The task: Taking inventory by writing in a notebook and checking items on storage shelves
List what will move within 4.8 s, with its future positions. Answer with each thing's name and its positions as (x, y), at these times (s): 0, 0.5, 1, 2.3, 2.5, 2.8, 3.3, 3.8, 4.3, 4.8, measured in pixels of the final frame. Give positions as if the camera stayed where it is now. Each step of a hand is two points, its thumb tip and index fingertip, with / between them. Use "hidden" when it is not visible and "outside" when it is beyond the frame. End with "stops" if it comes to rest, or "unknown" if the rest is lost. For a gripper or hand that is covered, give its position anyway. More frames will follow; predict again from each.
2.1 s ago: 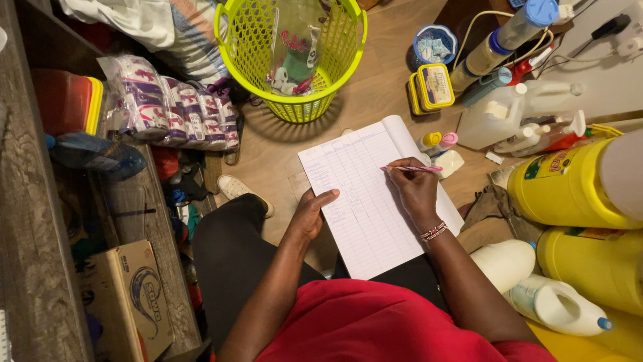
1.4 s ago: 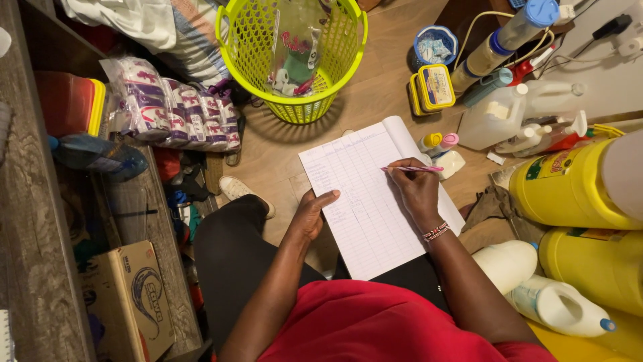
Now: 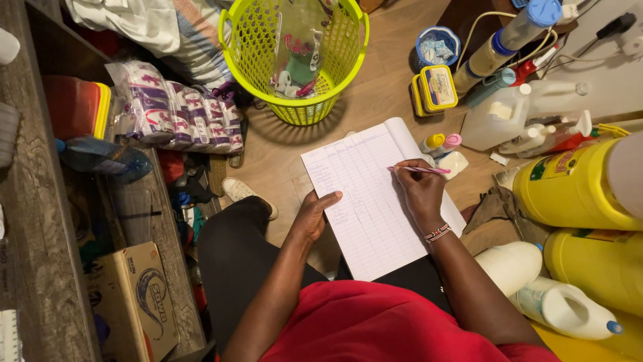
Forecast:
pink pen: (420, 169) (417, 170) (414, 170) (414, 170) (415, 170) (414, 169) (411, 172) (379, 180) stops
right hand: (398, 165)/(399, 162) (396, 167)/(396, 163) (390, 165)/(392, 162) (391, 167)/(391, 164) (392, 166)/(393, 164) (392, 168)/(391, 165) (388, 166)/(388, 164) (357, 177)/(358, 173) stops

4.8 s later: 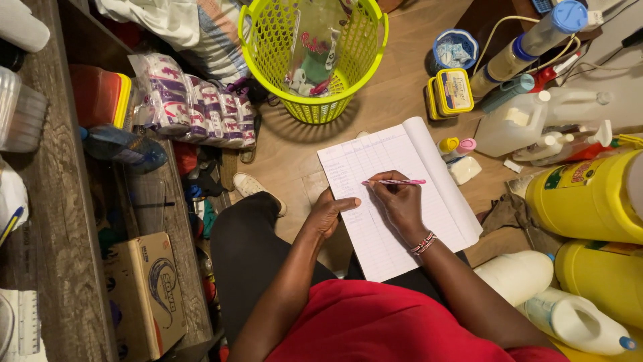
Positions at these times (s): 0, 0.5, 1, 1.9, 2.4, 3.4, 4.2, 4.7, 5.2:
left hand: (364, 203)/(357, 178) (362, 203)/(356, 179) (362, 203)/(355, 180) (353, 192)/(348, 174) (352, 195)/(346, 174) (353, 191)/(346, 174) (359, 197)/(349, 174) (357, 191)/(353, 176) (335, 174)/(343, 187)

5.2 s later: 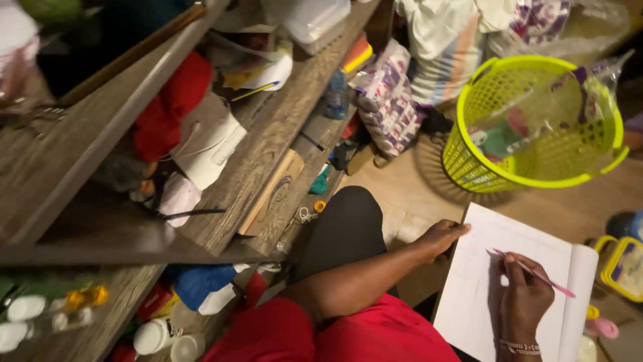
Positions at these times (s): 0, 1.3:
white ruled notebook: (514, 294) (525, 309)
cardboard box with purple bag: (273, 191) (278, 178)
left hand: (471, 226)/(466, 242) (273, 197)/(261, 189)

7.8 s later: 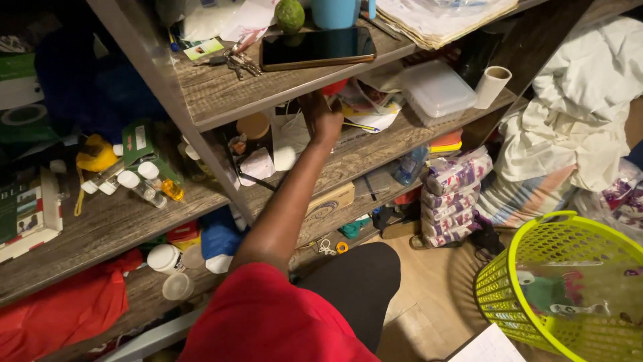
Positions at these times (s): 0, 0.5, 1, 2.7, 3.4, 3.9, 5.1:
cardboard box with purple bag: (327, 206) (327, 206) (327, 206) (309, 201) (329, 209) (448, 238) (468, 246)
left hand: (337, 97)/(315, 79) (280, 99)/(255, 95) (334, 166)/(338, 156) (312, 185)/(287, 189) (315, 234)/(313, 210) (408, 257)/(429, 245) (435, 263)/(446, 242)

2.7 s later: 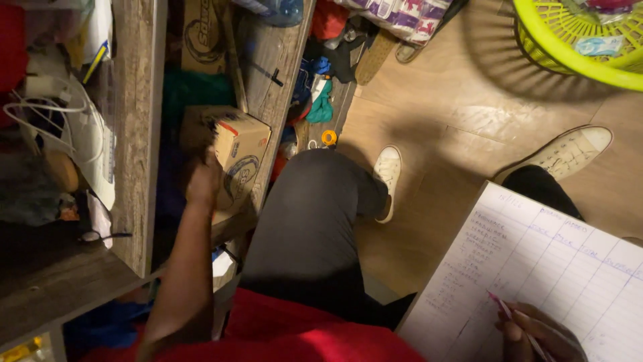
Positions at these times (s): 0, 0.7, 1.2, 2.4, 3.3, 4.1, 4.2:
white ruled notebook: (532, 287) (514, 293) (479, 298) (502, 297) (511, 283) stops
pink pen: (520, 328) (532, 330) (519, 334) (538, 333) (512, 332) stops
cardboard box with purple bag: (229, 159) (239, 161) (358, 98) (398, 79) (408, 98) stops
left hand: (210, 147)/(204, 166) (253, 195)/(227, 179) (334, 163)/(340, 131) (375, 139)/(365, 101) (366, 151)/(369, 101) (365, 147)/(366, 98) (363, 148)/(363, 99)
right hand: (506, 322)/(506, 315) (506, 308)/(506, 308) (495, 311)/(509, 308) (509, 308)/(509, 305) (501, 332)/(498, 318) unknown

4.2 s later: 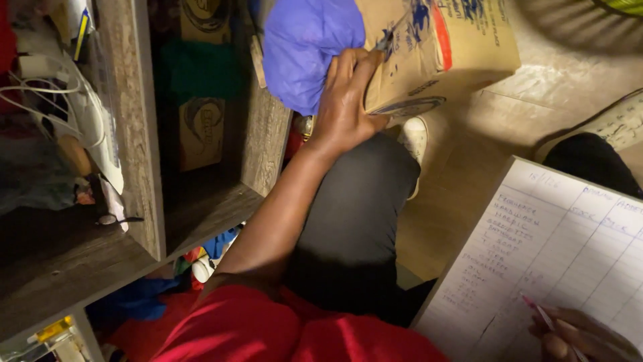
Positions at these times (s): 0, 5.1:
white ruled notebook: (548, 271) (575, 250)
cardboard box with purple bag: (432, 52) (229, 167)
left hand: (382, 116)/(382, 56) (425, 194)/(428, 148)
right hand: (546, 337)/(540, 313) (526, 331)/(544, 305)

